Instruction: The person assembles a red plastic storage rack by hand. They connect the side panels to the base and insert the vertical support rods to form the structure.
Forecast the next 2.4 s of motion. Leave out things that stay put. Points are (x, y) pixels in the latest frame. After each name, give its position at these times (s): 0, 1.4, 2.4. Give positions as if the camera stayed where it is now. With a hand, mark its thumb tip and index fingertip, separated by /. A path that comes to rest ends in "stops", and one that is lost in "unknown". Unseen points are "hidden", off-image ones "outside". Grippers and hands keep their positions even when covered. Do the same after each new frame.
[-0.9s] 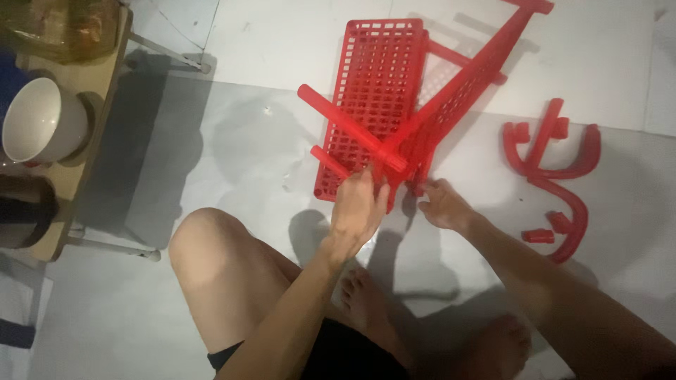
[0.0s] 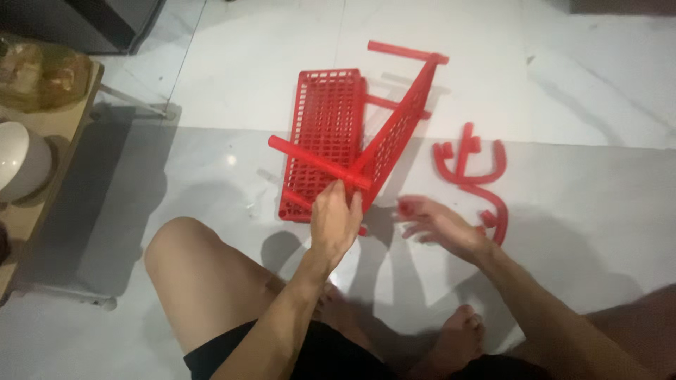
red plastic support rod: (408, 208) (407, 197) (405, 193)
left hand: (356, 192)/(349, 189) (368, 193)/(362, 182) (368, 192)/(361, 189)
right hand: (417, 204)/(403, 203) (396, 205)/(401, 191) (394, 204)/(399, 189)

